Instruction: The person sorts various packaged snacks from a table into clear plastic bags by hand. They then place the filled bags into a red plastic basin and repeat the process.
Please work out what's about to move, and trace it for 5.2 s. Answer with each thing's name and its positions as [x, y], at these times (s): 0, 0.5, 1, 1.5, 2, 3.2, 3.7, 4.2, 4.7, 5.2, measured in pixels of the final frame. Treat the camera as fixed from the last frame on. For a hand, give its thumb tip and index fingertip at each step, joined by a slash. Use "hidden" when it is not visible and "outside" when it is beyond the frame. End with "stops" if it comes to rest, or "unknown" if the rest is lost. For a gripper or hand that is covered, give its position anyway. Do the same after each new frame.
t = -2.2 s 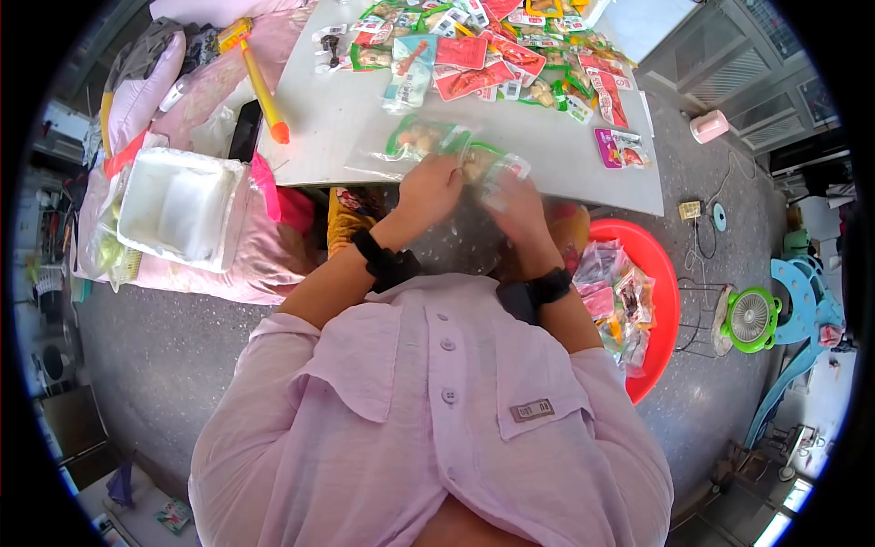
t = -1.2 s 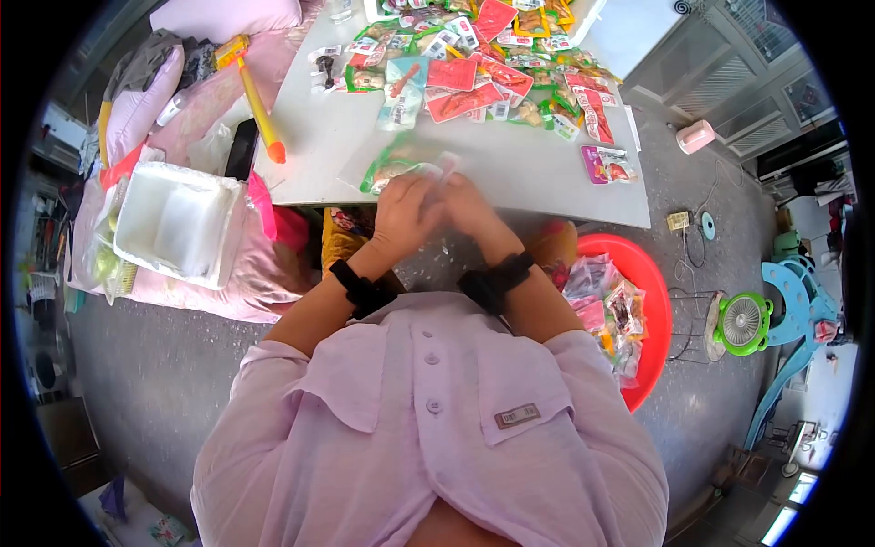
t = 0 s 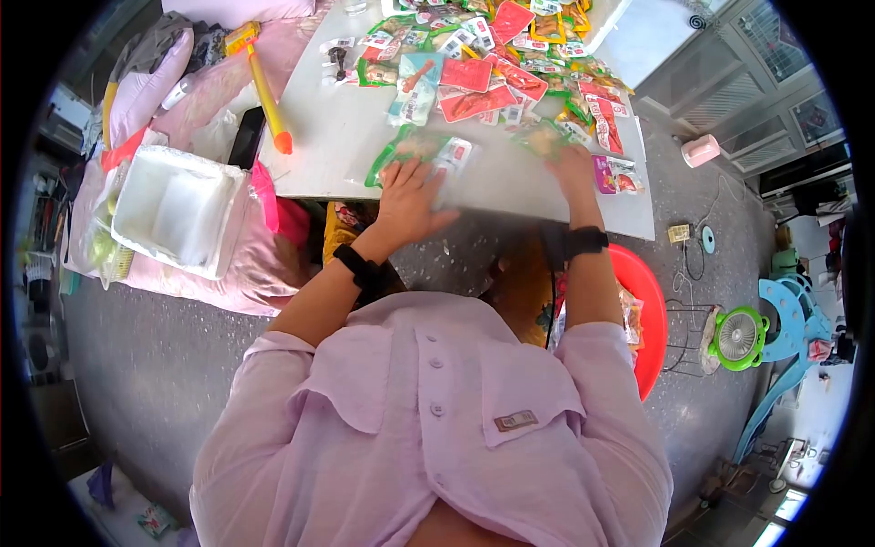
clear zip bag with green snacks: [413, 161] [414, 163] [414, 163] [417, 165] [417, 166] [406, 165] [407, 162] [437, 189] [536, 280] [625, 322]
second green-edged snack packet: [544, 139] [498, 204] [485, 224] [517, 199] [495, 193] [403, 157] [407, 154] [443, 205] [549, 295] hidden
left hand: [451, 213]/[441, 172] [464, 213]/[478, 192] [456, 203]/[460, 197] [458, 198]/[450, 185] [453, 192]/[447, 190] [448, 201]/[444, 195] [425, 207]/[436, 189] [386, 145]/[402, 141] [442, 224]/[456, 219] [409, 259]/[409, 258]
right hand: [555, 153]/[557, 146] [542, 207]/[534, 203] [521, 227]/[507, 212] [544, 210]/[539, 203] [521, 196]/[514, 191] [441, 161]/[428, 154] [475, 178]/[470, 176] [514, 177]/[524, 152] [550, 265]/[551, 260] [634, 320]/[634, 321]

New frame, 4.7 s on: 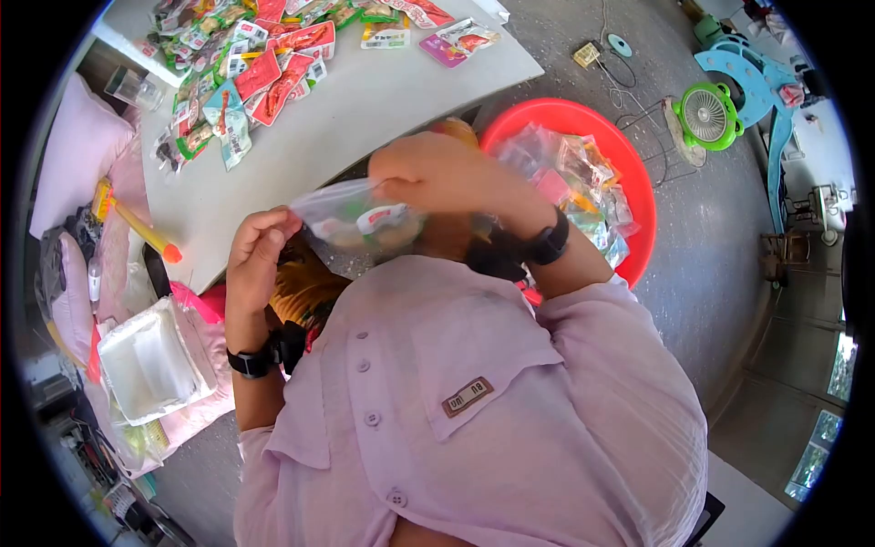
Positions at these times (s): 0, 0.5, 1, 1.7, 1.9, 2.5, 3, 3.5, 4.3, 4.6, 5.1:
clear zip bag with green snacks: [358, 222] [569, 169] [583, 159] [555, 142] hidden hidden hidden hidden hidden hidden hidden
second clear zip bag: hidden hidden hidden hidden hidden hidden hidden [146, 371] [131, 304] [179, 242] [203, 201]
left hand: [275, 232]/[288, 215] [328, 259]/[330, 257] [327, 261]/[327, 260] [268, 269]/[269, 264] [204, 300]/[199, 297] [171, 356]/[169, 358] [167, 367]/[167, 371] [162, 368]/[163, 372] [150, 316]/[148, 315] [221, 236]/[218, 237] [230, 221]/[226, 216]
right hand: [388, 187]/[392, 179] [577, 161]/[578, 162] [610, 148]/[611, 151] [489, 130]/[488, 126] [462, 124]/[463, 117] [440, 141]/[436, 133] [439, 141]/[437, 133] [442, 139]/[439, 131] [445, 140]/[444, 132] [449, 141]/[449, 133] [441, 135]/[440, 125]

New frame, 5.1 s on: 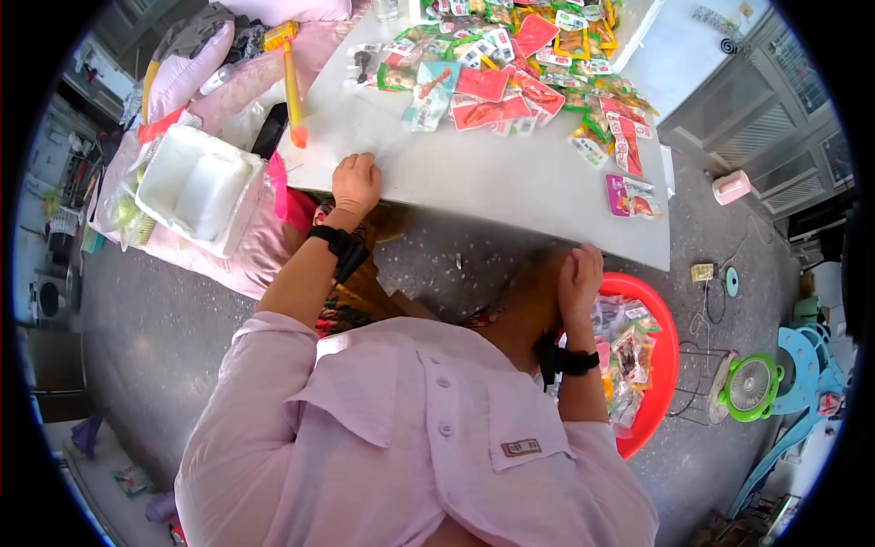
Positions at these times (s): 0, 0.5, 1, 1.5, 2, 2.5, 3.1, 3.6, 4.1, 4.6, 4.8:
second clear zip bag: [366, 130] [364, 128] [358, 124] [350, 125] [358, 127] [399, 151] [401, 154] [395, 144] stops
red snack packet: [491, 114] [491, 114] [491, 114] [489, 113] [482, 135] [462, 183] [428, 173] [394, 142] stops
left hand: [370, 166]/[371, 159] [373, 165]/[372, 159] [373, 166]/[372, 157] [373, 166]/[372, 157] [376, 167]/[374, 160] [409, 178]/[407, 169] [425, 185]/[427, 175] [420, 181]/[429, 164] [425, 183]/[423, 177] stops
right hand: [570, 259]/[576, 252] [567, 251]/[571, 244] [573, 193]/[578, 186] [515, 103]/[528, 93] [513, 137]/[516, 131] [491, 180]/[497, 169] [458, 181]/[462, 180] [440, 158]/[442, 160] [502, 119]/[512, 110] [496, 119]/[511, 103] [508, 132]/[515, 122]

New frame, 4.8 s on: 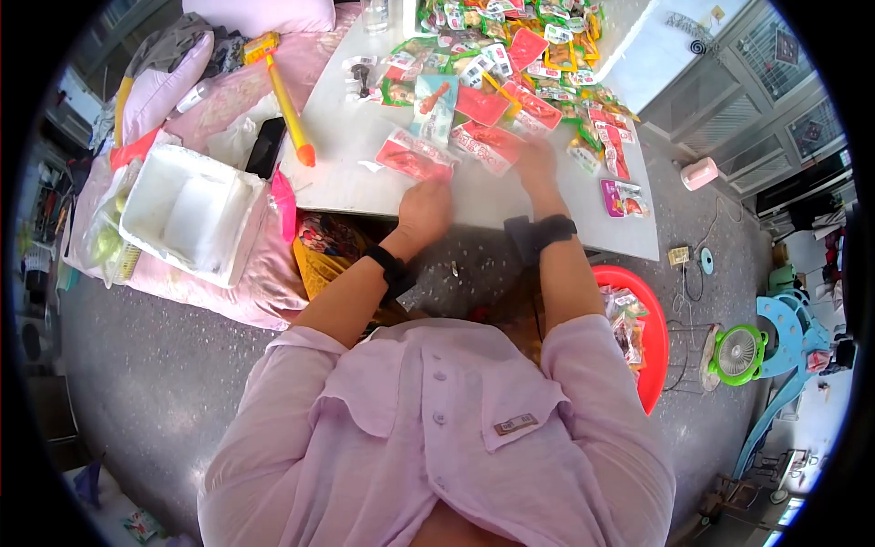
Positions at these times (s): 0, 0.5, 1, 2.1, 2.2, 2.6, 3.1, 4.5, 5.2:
second clear zip bag: [413, 157] [417, 167] [414, 170] [401, 173] [400, 172] [399, 170] [399, 171] [404, 176] [404, 179]
second red snack packet: [489, 146] [509, 192] [477, 201] [393, 182] [392, 180] [391, 176] [391, 178] [396, 184] [395, 188]
third red snack packet: [481, 105] [481, 105] [481, 105] [481, 105] [481, 105] [481, 105] [497, 111] [491, 217] [477, 207]
left hand: [446, 201]/[446, 194] [451, 198]/[451, 191] [459, 197]/[459, 189] [445, 212]/[445, 190] [442, 210]/[442, 198] [440, 212]/[438, 203] [440, 213]/[439, 208] [438, 211]/[437, 206] [442, 222]/[442, 214]
right hand: [518, 147]/[523, 137] [547, 192]/[544, 186] [498, 192]/[497, 188] [449, 191]/[443, 189] [462, 183]/[457, 180] [508, 124]/[512, 115] [511, 119]/[511, 106] [522, 211]/[510, 198] [497, 205]/[486, 191]

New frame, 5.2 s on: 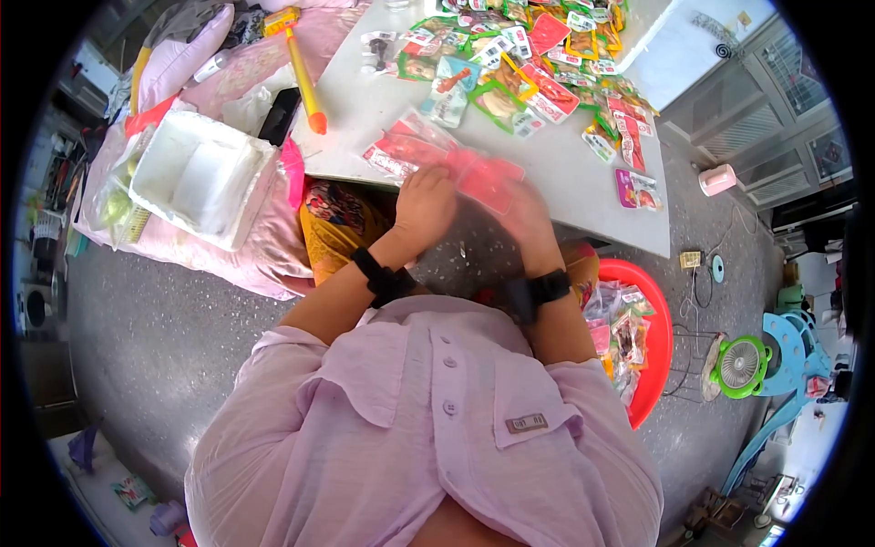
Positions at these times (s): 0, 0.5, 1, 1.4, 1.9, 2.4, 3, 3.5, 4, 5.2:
third red snack packet: [485, 182] [525, 224] [526, 240] [528, 214] [505, 202] [521, 207] [476, 169] [430, 151] stops
left hand: [448, 193]/[449, 186] [480, 226]/[501, 202] [500, 236]/[503, 229] [458, 188]/[455, 165] [458, 186]/[447, 169] [452, 190]/[446, 188] [454, 185]/[449, 183] [455, 192]/[455, 187] [418, 171]/[427, 157] [402, 192]/[413, 157]
right hand: [506, 181]/[496, 166] [558, 221]/[544, 207] [563, 248]/[547, 227] [557, 222]/[546, 208] [535, 201]/[523, 191] [548, 206]/[536, 196] [493, 176]/[486, 164] [460, 177]/[452, 176] [454, 177]/[448, 175] [468, 214]/[465, 207]

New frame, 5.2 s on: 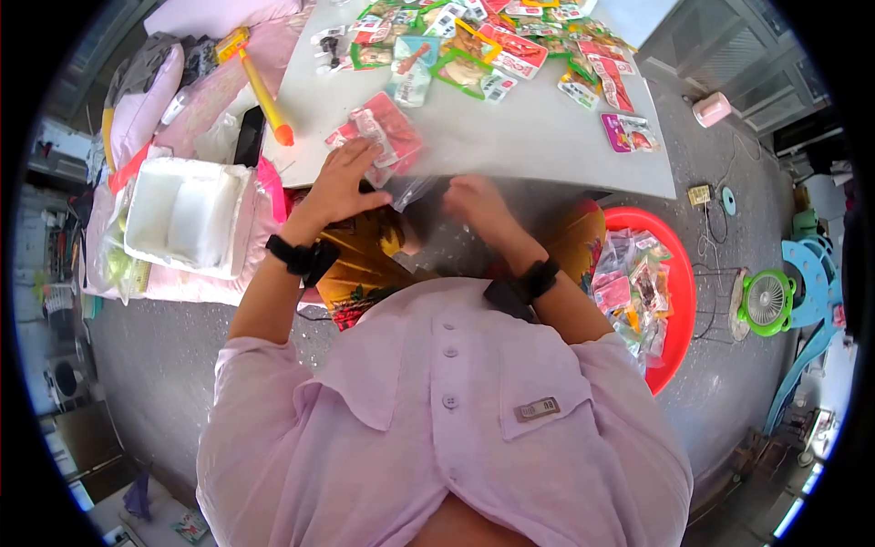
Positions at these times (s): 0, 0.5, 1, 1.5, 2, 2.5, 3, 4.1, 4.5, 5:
second clear zip bag: [383, 145] [395, 144] [401, 153] [543, 259] [683, 301] [677, 337] [660, 348] hidden hidden hidden
third red snack packet: [387, 134] [390, 140] [403, 166] [535, 263] [680, 303] [675, 334] [662, 347] hidden hidden hidden
left hand: [377, 185]/[379, 147] [353, 169]/[368, 148] [370, 120]/[363, 135] [519, 226]/[515, 223] [471, 212]/[471, 212] [445, 230]/[444, 229] [431, 209]/[430, 208] [212, 219]/[209, 225] [204, 215]/[202, 221] [202, 201]/[204, 209]
right hand: [449, 193]/[447, 185] [469, 196]/[465, 189] [545, 185]/[550, 165] [578, 262]/[576, 254] [684, 306]/[682, 303] [685, 351]/[682, 349] [655, 368]/[653, 370] [618, 212]/[618, 207] [616, 208]/[616, 203] [594, 202]/[595, 196]

